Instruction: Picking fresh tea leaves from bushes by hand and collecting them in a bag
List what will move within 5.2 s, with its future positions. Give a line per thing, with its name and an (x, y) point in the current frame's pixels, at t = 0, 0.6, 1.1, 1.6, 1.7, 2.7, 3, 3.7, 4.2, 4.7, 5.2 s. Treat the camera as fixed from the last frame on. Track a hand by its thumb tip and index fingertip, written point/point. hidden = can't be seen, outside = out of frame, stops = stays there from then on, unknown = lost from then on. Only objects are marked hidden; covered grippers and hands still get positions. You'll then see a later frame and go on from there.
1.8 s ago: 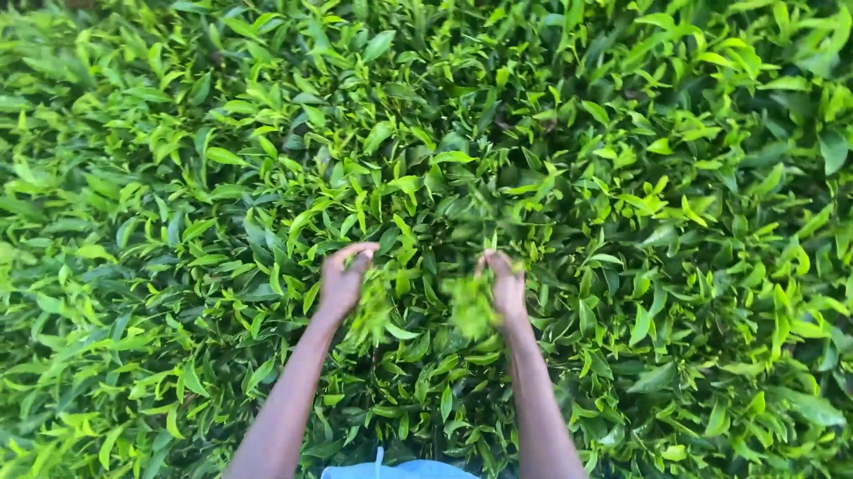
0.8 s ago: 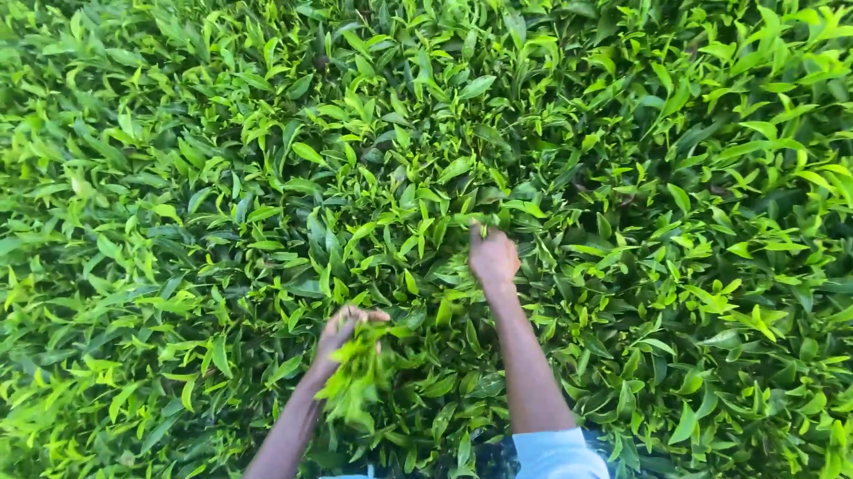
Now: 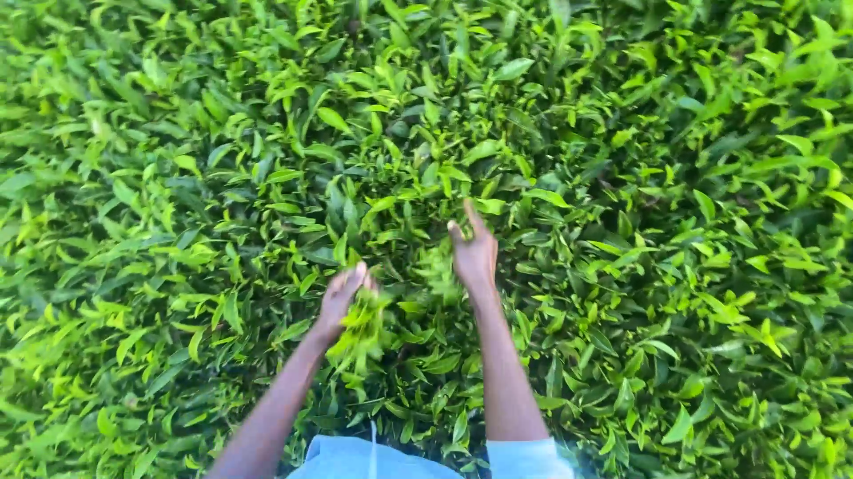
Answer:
bunch of fresh tea leaves: (360, 329) (279, 364) (300, 337) (261, 430) (242, 461) (203, 370) (233, 341) (145, 399) (179, 283) (111, 423) (94, 412)
bunch of fresh tea leaves: (440, 273) (376, 327) (341, 332) (351, 325) (343, 343) (241, 320) (247, 362) (166, 289) (182, 291) (199, 261) (186, 258)
left hand: (366, 271)/(373, 276) (263, 308)/(274, 305) (317, 294)/(311, 309) (228, 393)/(243, 392) (219, 402)/(235, 398) (180, 330)/(192, 332) (216, 314)/(239, 308) (122, 359)/(147, 361) (164, 232)/(182, 251) (96, 371)/(117, 358) (64, 371)/(91, 368)
right hand: (450, 231)/(456, 209) (363, 292)/(358, 269) (338, 292)/(344, 278) (341, 290)/(368, 283) (341, 294)/(375, 288) (222, 275)/(231, 288) (227, 301)/(258, 320) (175, 277)/(180, 280) (182, 254)/(180, 238) (199, 215)/(221, 225) (170, 198)/(180, 225)

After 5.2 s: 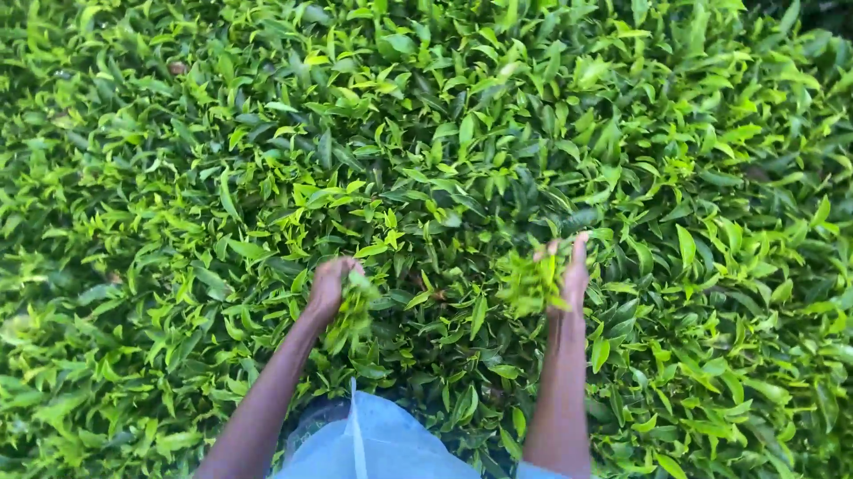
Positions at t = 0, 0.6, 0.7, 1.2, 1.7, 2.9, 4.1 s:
bunch of fresh tea leaves: (350, 311) (360, 292) (360, 292) (370, 277) (409, 242) (370, 252) (268, 292)
bunch of fresh tea leaves: (530, 282) (424, 360) (427, 358) (428, 352) (413, 343) (429, 358) (332, 251)
left hand: (354, 259)/(368, 271) (385, 256)/(379, 263) (391, 261)/(385, 266) (392, 233)/(394, 232) (437, 215)/(435, 215) (345, 219)/(351, 223) (259, 248)/(266, 239)
right hand: (576, 238)/(549, 253) (435, 308)/(468, 321) (441, 316)/(467, 329) (446, 312)/(438, 327) (435, 302)/(424, 312) (441, 325)/(437, 333) (322, 216)/(332, 199)

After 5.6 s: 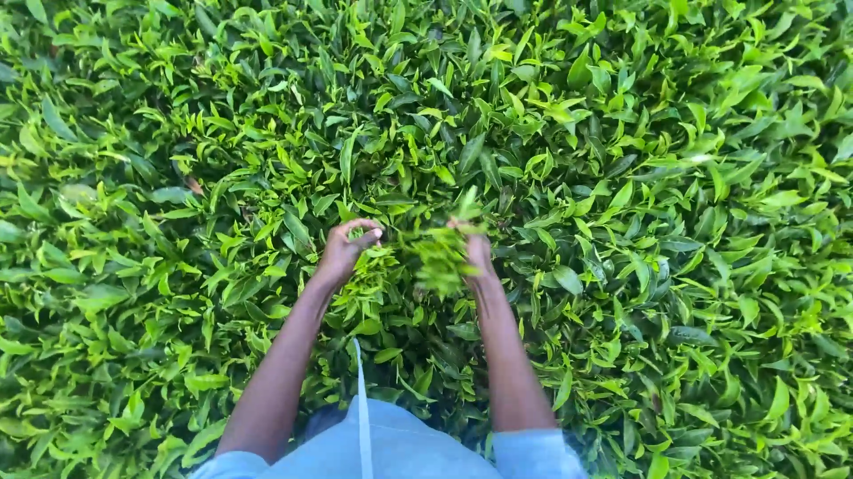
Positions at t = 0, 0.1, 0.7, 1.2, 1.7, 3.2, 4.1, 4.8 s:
bunch of fresh tea leaves: (365, 282) (373, 279) (387, 281) (328, 291) (330, 292) (398, 170) (510, 384) (478, 450)
bunch of fresh tea leaves: (444, 257) (459, 283) (446, 369) (443, 285) (457, 361) (478, 398) (520, 463) (630, 453)
left hand: (382, 238)/(380, 225) (388, 230)/(392, 235) (413, 237)/(413, 238) (347, 243)/(332, 240) (375, 266)/(374, 252) (418, 141)/(405, 144) (553, 367)/(568, 355) (528, 449)/(533, 400)
right hand: (461, 222)/(458, 231) (485, 237)/(469, 250) (464, 329)/(457, 338) (452, 244)/(454, 242) (478, 325)/(476, 316) (508, 347)/(495, 353) (553, 434)/(542, 436) (670, 471)/(675, 467)

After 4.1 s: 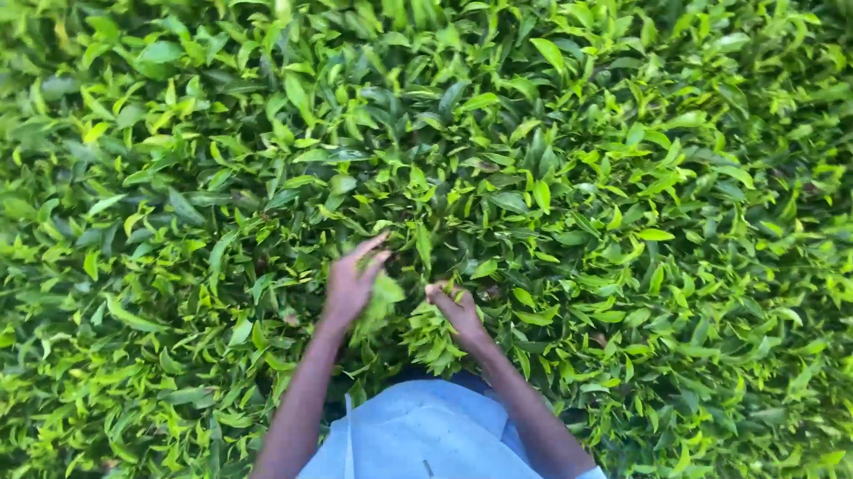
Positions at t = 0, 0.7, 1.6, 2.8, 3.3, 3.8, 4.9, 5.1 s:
bunch of fresh tea leaves: (377, 301) (387, 372) (457, 222) (615, 293) (647, 323) (642, 395) outside outside
bunch of fresh tea leaves: (433, 334) (507, 222) (633, 271) (654, 350) (670, 373) (678, 461) outside outside
left hand: (385, 256)/(386, 235) (411, 328)/(395, 292) (483, 203)/(474, 198) (656, 288)/(647, 291) (677, 335)/(692, 328) (664, 407)/(650, 404) outside outside
right hand: (429, 291)/(427, 301) (535, 198)/(544, 187) (661, 246)/(661, 242) (677, 345)/(688, 352) (706, 373)/(696, 366) outside outside outside

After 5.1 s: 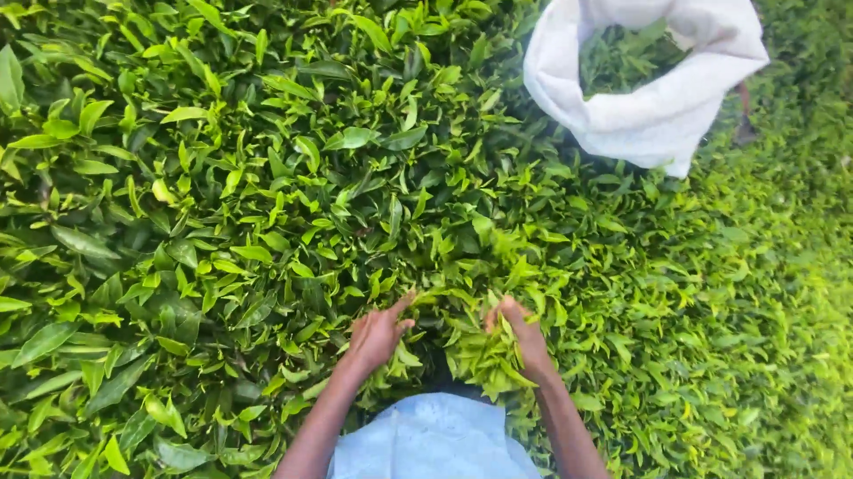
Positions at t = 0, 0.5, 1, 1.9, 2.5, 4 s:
bunch of fresh tea leaves: (389, 362) (337, 418) (361, 369) (410, 268) hidden hidden
bunch of fresh tea leaves: (488, 355) (454, 333) (486, 330) (506, 201) (505, 146) hidden
left hand: (408, 324)/(409, 303) (357, 358)/(365, 356) (359, 335)/(373, 351) (400, 234)/(401, 243) (442, 183)/(441, 192) (427, 26)/(414, 13)
right hand: (505, 301)/(486, 327) (464, 291)/(469, 266) (486, 275)/(465, 269) (509, 156)/(497, 160) (520, 90)/(507, 109) (597, 16)/outside

